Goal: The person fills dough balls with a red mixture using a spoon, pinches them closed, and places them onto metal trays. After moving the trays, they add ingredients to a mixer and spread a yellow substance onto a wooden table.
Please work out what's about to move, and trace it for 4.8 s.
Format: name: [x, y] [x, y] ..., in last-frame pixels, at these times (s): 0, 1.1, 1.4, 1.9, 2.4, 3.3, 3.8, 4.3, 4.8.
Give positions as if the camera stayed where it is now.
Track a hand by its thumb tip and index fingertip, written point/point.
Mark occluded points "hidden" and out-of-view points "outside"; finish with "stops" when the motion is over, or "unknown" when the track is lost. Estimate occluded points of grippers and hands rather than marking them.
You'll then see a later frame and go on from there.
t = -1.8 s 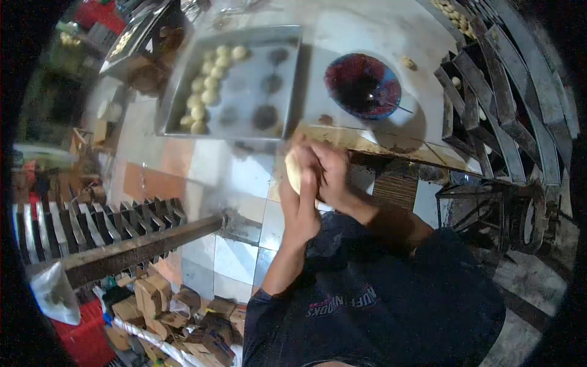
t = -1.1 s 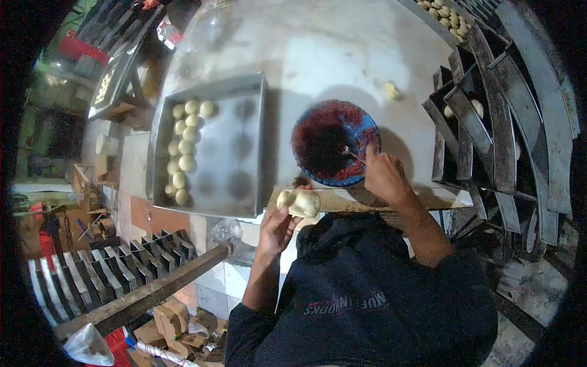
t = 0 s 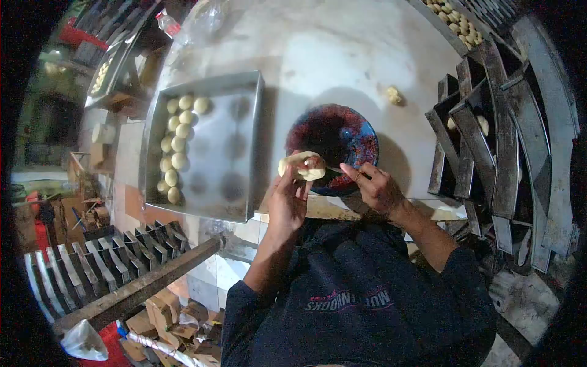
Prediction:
dough ball: [303, 166] [223, 330] [233, 356] outside [541, 280] hidden hidden hidden hidden
dough ball: [201, 105] [201, 105] [201, 105] [201, 105] [201, 105] [201, 105] [227, 103] [412, 245] [254, 299]
metal spoon: [328, 168] hidden hidden hidden hidden [360, 169] [360, 169] hidden hidden
left hand: [286, 162]/[300, 153] [243, 326]/[223, 321] [223, 362]/[239, 342] outside/[400, 352] [532, 267]/[540, 249] unknown
right hand: [362, 177]/[347, 164] [241, 338]/[232, 331] [249, 357]/[242, 356] [389, 365]/[389, 364] unknown

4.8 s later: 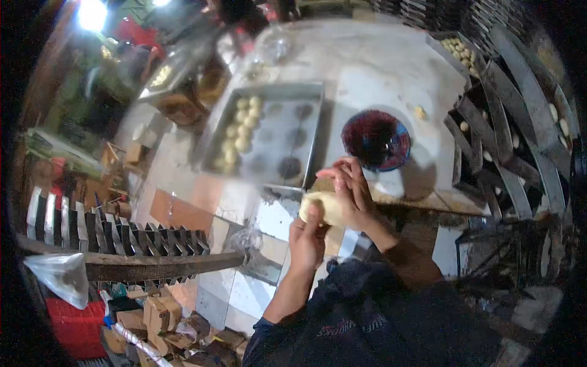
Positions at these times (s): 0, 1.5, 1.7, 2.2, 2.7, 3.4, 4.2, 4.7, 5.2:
dough ball: [321, 208] [360, 125] [350, 132] [323, 135] [252, 253] [477, 222] hidden hidden hidden
left hand: [321, 207]/[333, 200] [347, 121]/[356, 124] [339, 131]/[346, 131] [335, 157]/[310, 133] [276, 251]/[261, 235] [480, 245]/[467, 188] [555, 211]/[562, 188] [459, 147]/[456, 135] [261, 112]/[263, 116]
right hand: [333, 180]/[326, 175] [398, 149]/[388, 136] [402, 154]/[392, 142] [332, 145]/[335, 133] [269, 259]/[269, 236] [463, 245]/[472, 229] unknown

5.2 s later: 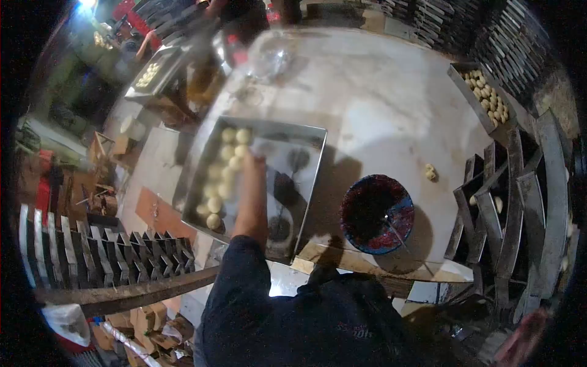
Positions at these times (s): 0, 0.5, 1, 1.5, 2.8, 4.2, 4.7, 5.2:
dough ball: hidden [343, 182] [440, 295] [314, 332] [363, 255] [334, 254] [265, 363] outside
metal spoon: hidden hidden hidden hidden [383, 206] [393, 233] stops
left hand: [250, 144]/[252, 149] [346, 189]/[334, 187] [435, 296]/[432, 272] [317, 329]/[325, 319] [366, 255]/[371, 244] [331, 259]/[331, 234] outside/[269, 344] outside/[306, 357]
right hand: [528, 335]/[535, 322] [446, 260]/[444, 249] [440, 301]/[454, 286] [328, 320]/[328, 309] [397, 216]/[394, 210] [352, 251]/[350, 244] [282, 366]/[283, 363] outside

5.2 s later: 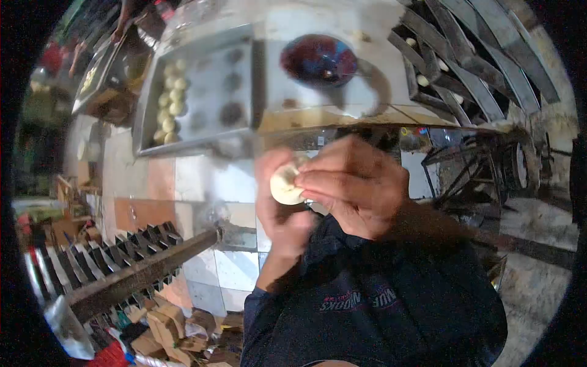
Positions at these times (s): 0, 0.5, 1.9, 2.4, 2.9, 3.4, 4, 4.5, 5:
dough ball: [289, 183] [447, 141] hidden hidden hidden hidden [506, 17] stops
blue bowl of red filling: [318, 61] [318, 61] [318, 61] [318, 61] [318, 61] [316, 63] [313, 72] [334, 95] [330, 217]
left hand: [304, 197]/[281, 158] [508, 131]/[482, 65] [426, 75]/[418, 62] [315, 113]/[312, 106] [298, 103]/[293, 97] [308, 90]/[303, 90] [303, 92]/[294, 90] [321, 130]/[310, 123] [327, 238]/[323, 244]
right hand: [314, 191]/[313, 174] [498, 124]/[510, 107] unknown

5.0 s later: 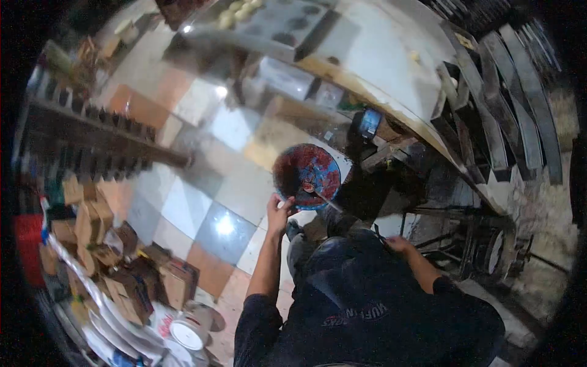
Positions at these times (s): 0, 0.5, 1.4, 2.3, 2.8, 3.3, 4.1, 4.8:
metal tray of dough balls: [261, 23] [261, 23] [261, 23] outside [470, 17] [473, 44] stops
small dough scrap: [414, 56] [414, 56] [414, 56] [414, 56] [414, 56] [414, 56] [288, 22] [286, 23]
left hand: [291, 196]/[284, 199] [292, 96]/[292, 96] [271, 122]/[271, 122] [325, 8]/[318, 11] [282, 14]/[275, 6] [222, 55]/[216, 54] outside/[261, 2] [445, 108]/[442, 102]
right hand: [386, 239]/[387, 237] [431, 237]/[427, 241] [444, 124]/[435, 127] [383, 17]/[392, 15] [466, 16]/[477, 29] [473, 39]/[471, 48] [295, 30]/[295, 21] [481, 211]/[477, 212]

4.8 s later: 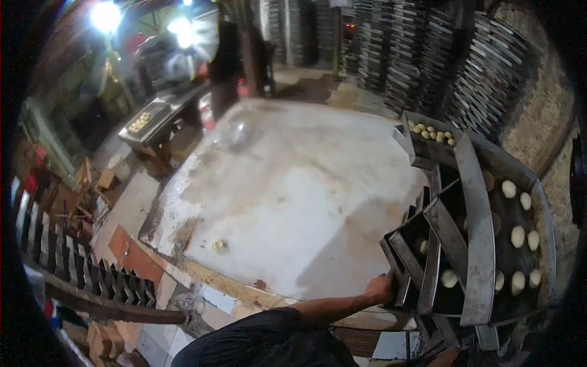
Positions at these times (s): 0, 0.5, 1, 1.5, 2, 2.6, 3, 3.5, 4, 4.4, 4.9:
stack of metal trays: [468, 243] [446, 237] [369, 173] [313, 118] [323, 111] hidden hidden hidden hidden hidden hidden
left hand: [393, 284]/[391, 274] [358, 254]/[364, 245] [247, 188]/[250, 178] [221, 252]/[225, 236] [215, 243]/[215, 236] outside outside outside outside outside outside
right hand: [460, 341]/[459, 339] [446, 328]/[448, 327] [345, 267]/[356, 265] [297, 177]/[303, 179] [301, 188]/[308, 181] outside unknown

